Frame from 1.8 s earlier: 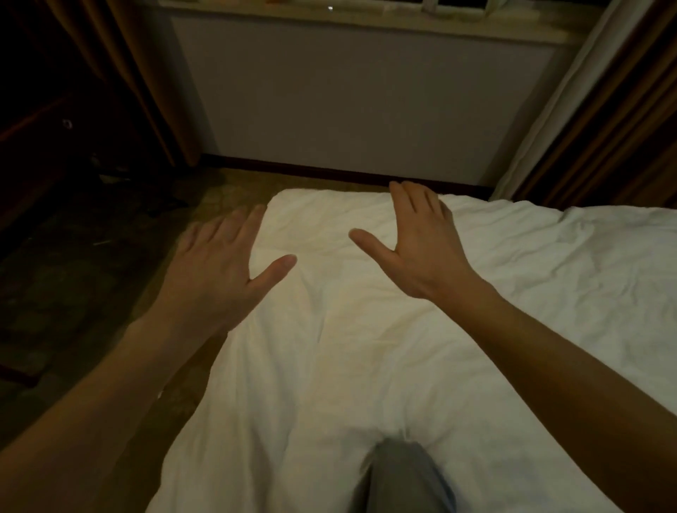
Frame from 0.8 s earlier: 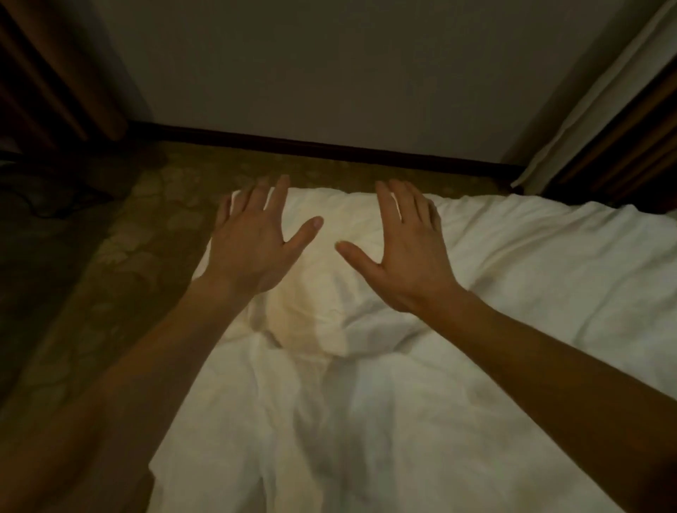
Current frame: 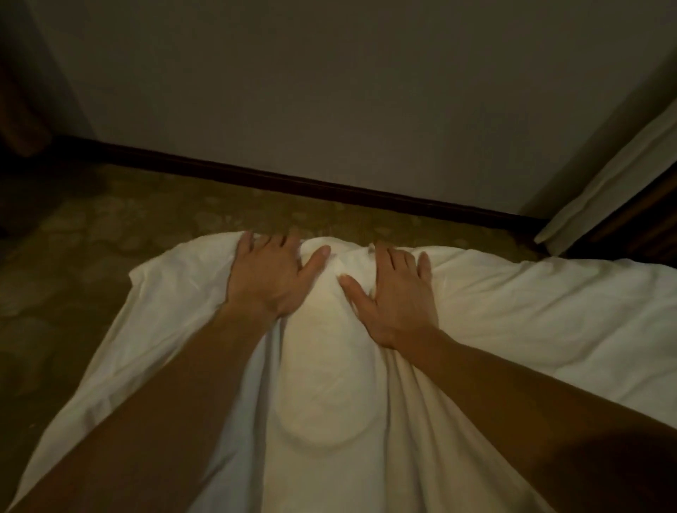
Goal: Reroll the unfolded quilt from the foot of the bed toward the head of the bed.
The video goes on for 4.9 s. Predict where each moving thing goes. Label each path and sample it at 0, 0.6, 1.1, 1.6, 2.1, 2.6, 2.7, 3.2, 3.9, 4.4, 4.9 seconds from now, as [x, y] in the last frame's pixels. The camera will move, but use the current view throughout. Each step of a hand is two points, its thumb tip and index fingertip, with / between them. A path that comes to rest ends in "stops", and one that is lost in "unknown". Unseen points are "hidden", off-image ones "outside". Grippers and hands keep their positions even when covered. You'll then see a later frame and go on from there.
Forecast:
white quilt: [360, 370] outside hidden outside hidden hidden hidden hidden hidden hidden hidden
left hand: [325, 247]/[300, 232] outside/[289, 511] outside/[364, 509] outside/[414, 456] unknown
right hand: [346, 274]/[375, 245] [391, 506]/[436, 439] unknown

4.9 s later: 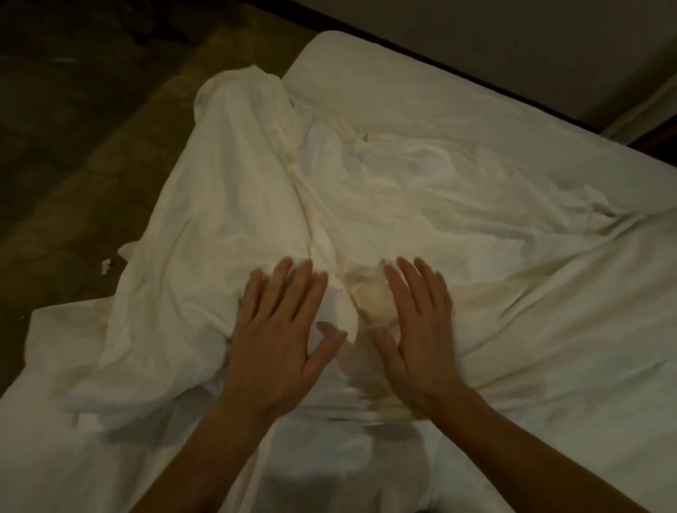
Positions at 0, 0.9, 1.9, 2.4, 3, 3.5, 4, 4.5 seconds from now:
white quilt: [365, 296] [471, 340] [643, 338] outside outside [626, 371] [570, 293] [571, 305]
left hand: [336, 320]/[313, 280] [331, 321]/[301, 285] [676, 286]/[604, 277] outside/[660, 361] outside [616, 334]/[580, 275] [616, 257]/[564, 217] [591, 289]/[535, 260]
right hand: [369, 313]/[386, 267] [492, 374]/[504, 318] outside/[673, 214] outside outside [674, 345]/outside [597, 221]/[565, 198] [608, 265]/[614, 231]

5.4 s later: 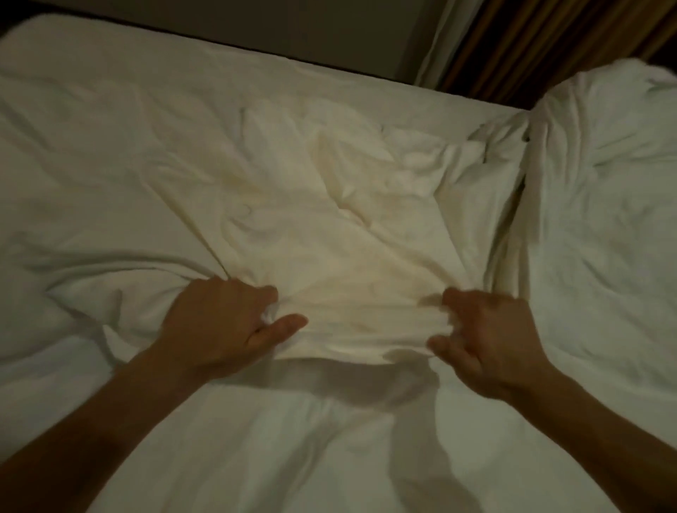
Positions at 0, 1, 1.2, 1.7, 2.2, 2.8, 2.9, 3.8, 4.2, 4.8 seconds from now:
white quilt: [354, 301] [501, 263] [499, 249] [575, 276] [555, 316] [566, 289] [571, 285] [669, 274] [676, 322] outside
left hand: [296, 323]/[261, 324] [548, 293]/[496, 277] [546, 271]/[492, 268] [601, 295]/[536, 297] [567, 382]/[510, 367] [670, 329]/[611, 320] [669, 314]/[611, 304] outside/[676, 293] outside/[645, 358] outside
right hand: [427, 333]/[439, 320] [525, 261]/[505, 246] [524, 227]/[515, 219] [646, 264]/[629, 249] [591, 375]/[585, 364] [626, 303]/[609, 275] [623, 301]/[605, 272] outside outside outside

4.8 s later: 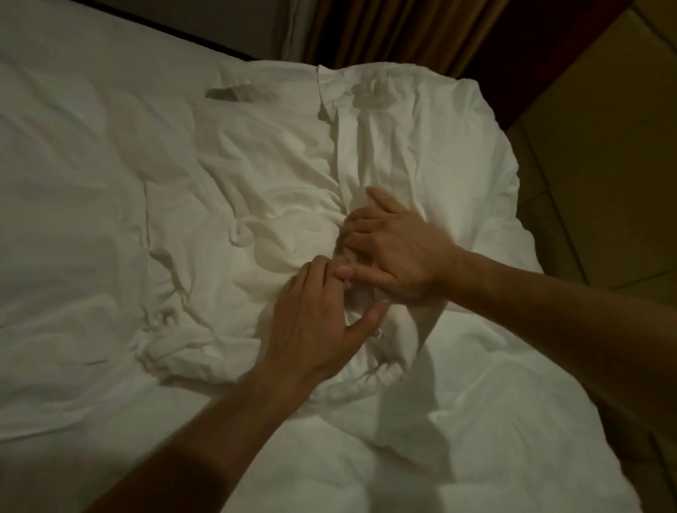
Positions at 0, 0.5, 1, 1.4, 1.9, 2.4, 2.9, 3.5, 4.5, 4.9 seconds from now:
white quilt: [264, 275] [339, 291] [369, 321] [390, 321] [444, 308] [449, 333] [507, 365] [505, 355] [517, 384] [481, 338]
left hand: [386, 293]/[350, 284] [497, 330]/[427, 289] [462, 408]/[419, 381] [527, 439]/[498, 369] [480, 377]/[458, 344] [447, 430]/[423, 380] [522, 444]/[474, 394] [543, 440]/[503, 386] [554, 413]/[528, 366] [494, 371]/[472, 309]
right hand: [340, 264]/[352, 249] [497, 279]/[508, 286] [488, 411]/[498, 387] [512, 371]/[500, 323] [544, 343]/[542, 322] [507, 424]/[512, 399] [562, 406]/[570, 368] [543, 396]/[547, 376] [569, 423]/[570, 396] [543, 386]/[565, 368]

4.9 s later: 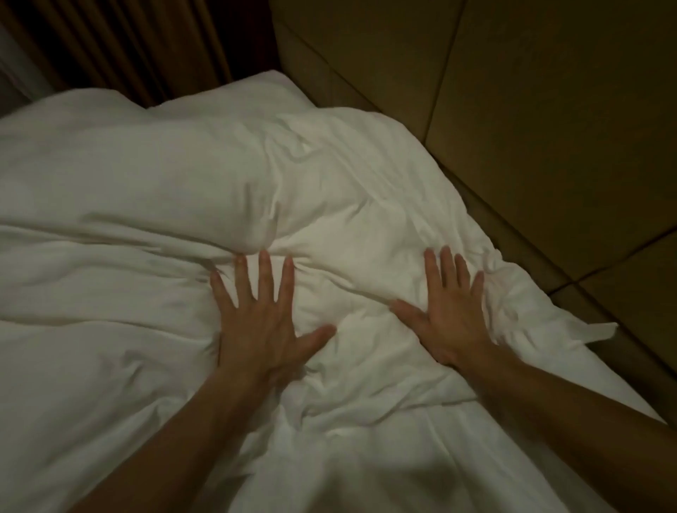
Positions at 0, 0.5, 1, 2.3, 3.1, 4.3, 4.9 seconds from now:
white quilt: [307, 296] [213, 285] [142, 355] outside outside outside outside
left hand: [330, 325]/[283, 270] [171, 253]/[106, 207] [113, 386]/[79, 323] outside unknown
right hand: [395, 299]/[430, 250] [243, 201]/[276, 157] [143, 382]/[187, 287] outside unknown

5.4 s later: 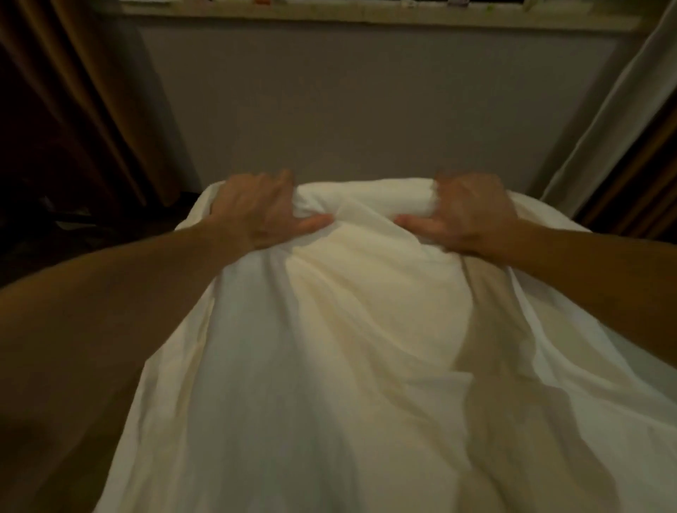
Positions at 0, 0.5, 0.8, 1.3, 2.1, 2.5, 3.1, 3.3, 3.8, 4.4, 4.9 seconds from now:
white quilt: [360, 349] [381, 352] [373, 354] [410, 391] outside outside outside outside outside outside outside
left hand: [332, 216]/[288, 181] [348, 267]/[318, 246] [348, 279]/[329, 256] [372, 354]/[358, 315] outside/[348, 478] outside outside outside outside outside/[287, 495] outside
right hand: [390, 220]/[435, 198] [387, 271]/[415, 251] [384, 287]/[408, 268] [404, 364]/[416, 316] outside/[496, 467] outside outside outside outside outside outside

